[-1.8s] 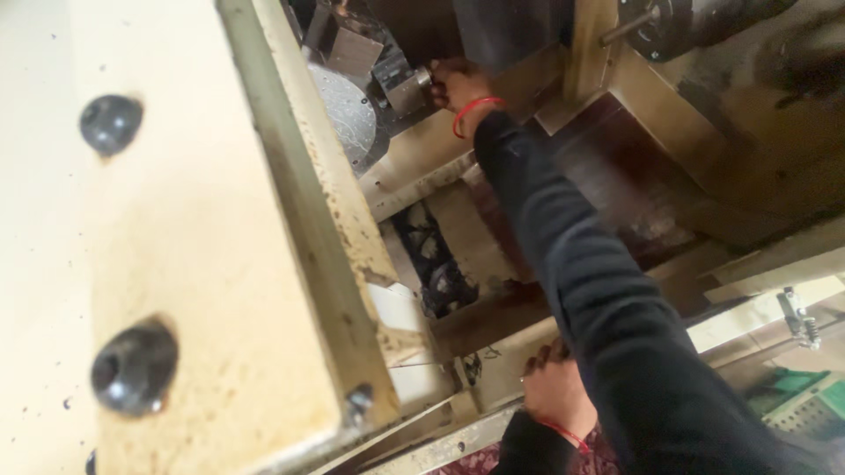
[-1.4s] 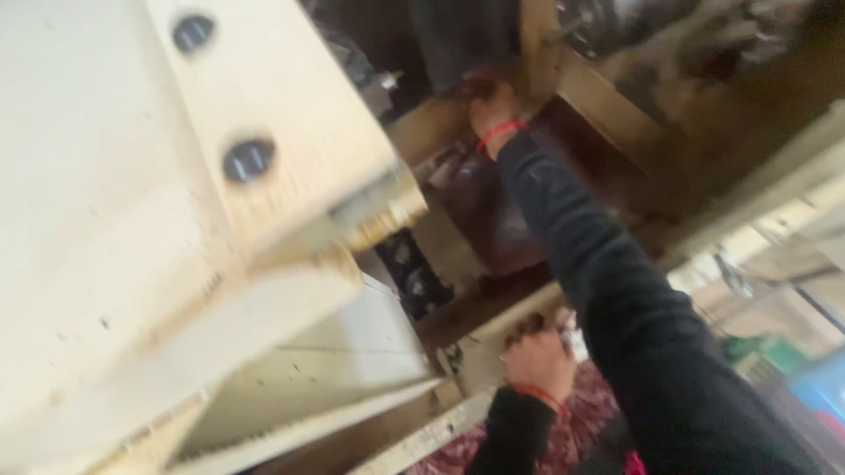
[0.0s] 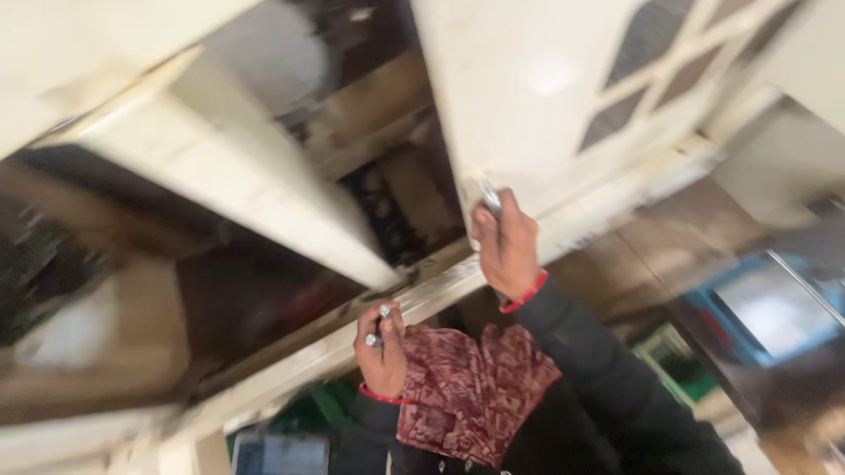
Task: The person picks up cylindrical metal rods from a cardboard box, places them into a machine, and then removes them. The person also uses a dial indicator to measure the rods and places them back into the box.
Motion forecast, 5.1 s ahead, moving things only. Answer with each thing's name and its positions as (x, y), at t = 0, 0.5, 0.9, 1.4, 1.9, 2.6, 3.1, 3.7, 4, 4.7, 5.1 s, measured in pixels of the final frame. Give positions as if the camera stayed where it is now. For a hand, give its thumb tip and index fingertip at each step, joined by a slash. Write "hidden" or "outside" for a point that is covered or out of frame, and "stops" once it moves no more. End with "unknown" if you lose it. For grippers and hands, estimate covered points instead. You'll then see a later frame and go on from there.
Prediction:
cream sliding machine door with windows: (581, 99) (432, 184) (395, 240) (395, 240) (424, 178) (513, 142) (460, 134) (519, 125) stops
cream sliding machine door with windows: hidden outside outside outside outside (17, 394) (275, 283) hidden hidden hidden hidden
machined steel rod: (384, 317) (250, 463) outside outside outside (155, 379) (324, 296) (419, 347) (469, 335) outside outside
machined steel rod: (372, 339) hidden hidden hidden outside (157, 408) (319, 322) (416, 361) (461, 348) (484, 335) (479, 329)
left hand: (388, 315)/(392, 306) (256, 455)/(239, 445) outside outside outside (180, 369)/(173, 359) (349, 293)/(350, 289) (391, 313)/(399, 307) (469, 338)/(468, 314) (495, 314)/(503, 303) (494, 321)/(497, 303)
right hand: (485, 203)/(484, 206) (417, 255)/(427, 251) (449, 224)/(454, 230) (453, 234)/(456, 242) (417, 256)/(428, 255) (412, 269)/(403, 266) (390, 274)/(393, 244) (452, 374)/(431, 320) (479, 370)/(464, 369) outside outside

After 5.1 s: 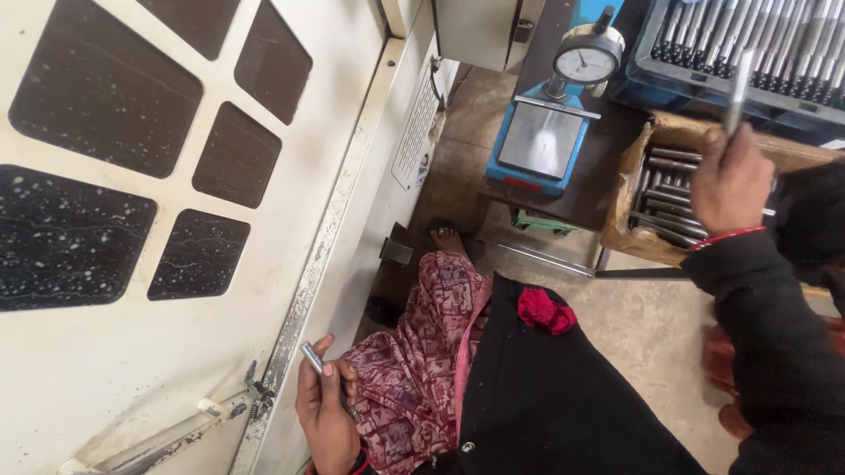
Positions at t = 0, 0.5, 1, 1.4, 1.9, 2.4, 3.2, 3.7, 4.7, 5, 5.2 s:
machined steel rod: (734, 112) (732, 107) (579, 129) (575, 124) (576, 121) (588, 113) (585, 97) (586, 94) (484, 233) (392, 314) (401, 328)
machined steel rod: (327, 376) (283, 344) (293, 310) (290, 307) (289, 303) (294, 297) (290, 304) (290, 306) (299, 322) (391, 329) (405, 316)
left hand: (330, 360)/(330, 336) (298, 336)/(285, 309) (301, 302)/(294, 279) (300, 303)/(291, 279) (296, 299)/(288, 277) (301, 297)/(291, 275) (298, 299)/(289, 277) (298, 301)/(289, 278) (310, 310)/(306, 292) (370, 317)/(380, 296) (388, 310)/(402, 293)
right hand: (709, 142)/(716, 158) (712, 133)/(696, 152) (555, 145)/(562, 139) (553, 149)/(568, 145) (550, 148)/(563, 144) (560, 143)/(577, 140) (563, 123)/(581, 122) (560, 121)/(581, 119) (479, 253)/(490, 250) (429, 347)/(431, 329) (430, 340)/(427, 318)

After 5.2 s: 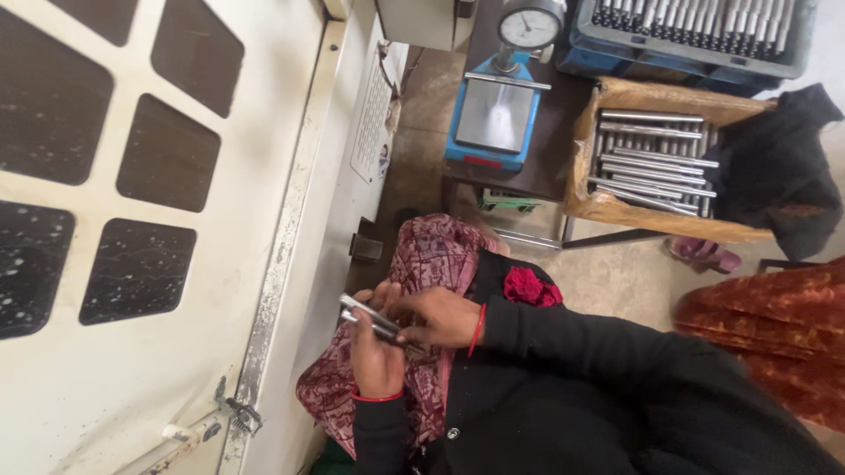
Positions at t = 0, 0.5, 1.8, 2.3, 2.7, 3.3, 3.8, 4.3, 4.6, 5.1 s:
machined steel rod: (374, 330) (252, 312) (244, 311) (243, 311) (244, 312) (250, 306) (257, 317) (255, 315) stops
machined steel rod: (376, 317) (514, 134) (504, 91) (503, 81) (499, 84) (501, 149) (535, 116) (519, 114) (515, 112) (525, 84)
left hand: (358, 313)/(370, 294) (266, 293)/(276, 288) (258, 292)/(261, 283) (256, 291)/(259, 282) (256, 290)/(260, 281) (262, 284)/(266, 275) (267, 296)/(271, 287) (265, 294)/(271, 285) stops
right hand: (404, 337)/(399, 316) (492, 158)/(495, 147) (488, 117)/(504, 105) (488, 109)/(501, 98) (484, 105)/(498, 89) (487, 160)/(487, 159) (512, 134)/(514, 125) (500, 136)/(516, 125) (499, 134)/(516, 123) (504, 112)/(520, 102)

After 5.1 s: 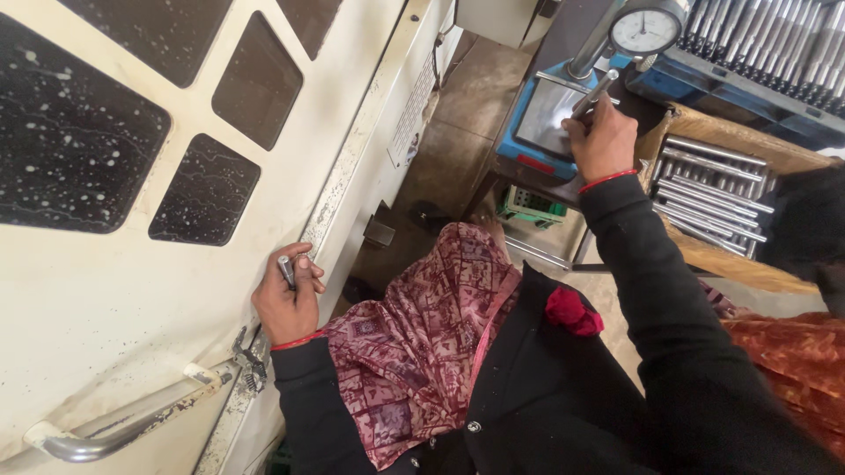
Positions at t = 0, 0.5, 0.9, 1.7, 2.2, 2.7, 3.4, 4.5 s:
machined steel rod: (288, 273) (289, 274) (290, 274) (289, 273) (421, 286) (682, 147) (791, 52) (765, 49)
machined steel rod: (593, 98) (592, 94) (590, 93) (625, 165) (430, 271) (702, 141) (804, 49) (777, 52)
left hand: (303, 254)/(307, 247) (303, 254)/(307, 247) (303, 255)/(308, 249) (299, 257)/(311, 252) (399, 261)/(422, 244) (392, 277)/(388, 255) (301, 297)/(303, 281) (296, 294)/(302, 279)
right hand: (565, 122)/(584, 115) (566, 116)/(585, 108) (563, 114)/(585, 106) (606, 166)/(594, 165) (446, 291)/(438, 273) (676, 180)/(695, 159) (792, 72)/(800, 77) (739, 68)/(773, 40)

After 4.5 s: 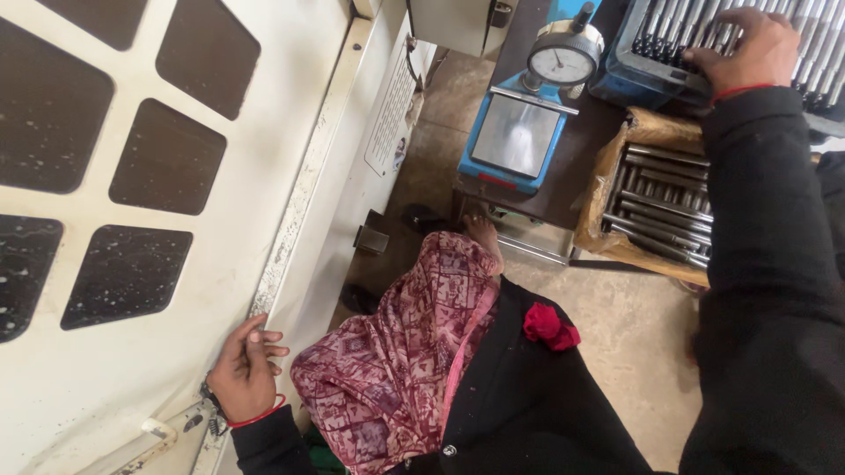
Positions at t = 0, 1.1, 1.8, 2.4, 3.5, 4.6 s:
pair of steel rods: hidden (661, 166) (660, 155) (692, 151) (705, 138) (686, 152)
right hand: (700, 56)/(734, 23) (661, 190)/(671, 149) (652, 180)/(673, 156) (672, 147)/(680, 138) (694, 128)/(703, 120) (671, 151)/(676, 144)

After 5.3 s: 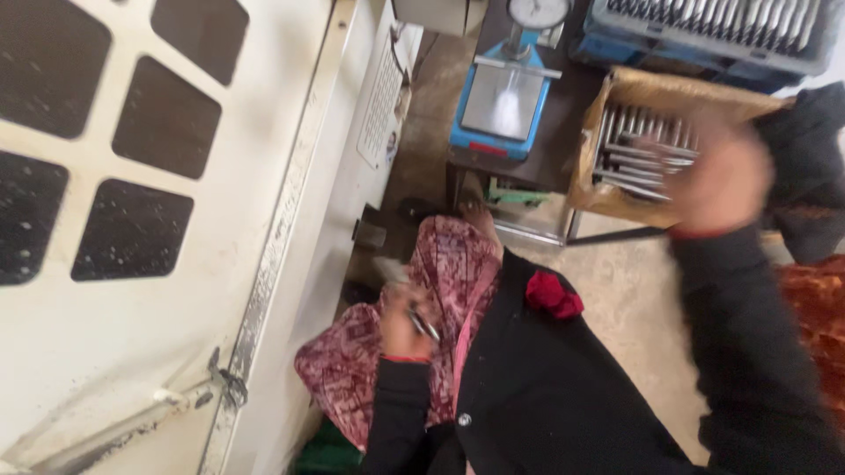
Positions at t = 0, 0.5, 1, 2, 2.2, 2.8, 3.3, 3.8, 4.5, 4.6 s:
pair of steel rods: (407, 301) (359, 304) (430, 317) (399, 280) (371, 325) (326, 379) (334, 416) outside (288, 460) (325, 443)
black wiping cloth: (805, 165) (682, 153) (403, 295) (352, 349) (364, 354) (346, 319) (355, 342) (346, 347) (320, 335) (310, 342)
left hand: (403, 281)/(403, 264) (357, 302)/(346, 275) (426, 319)/(429, 301) (425, 347)/(387, 293) (363, 347)/(363, 302) (268, 401)/(306, 370) (278, 425)/(313, 415) outside (215, 469)/(256, 474) (255, 450)/(293, 456)
right hand: (647, 152)/(659, 122) (699, 162)/(697, 145) (424, 266)/(416, 250) (407, 288)/(391, 282) (388, 344)/(379, 316) (394, 300)/(388, 302) (377, 404)/(373, 378) (385, 361)/(378, 345) (341, 341)/(331, 323) (337, 311)/(325, 296)

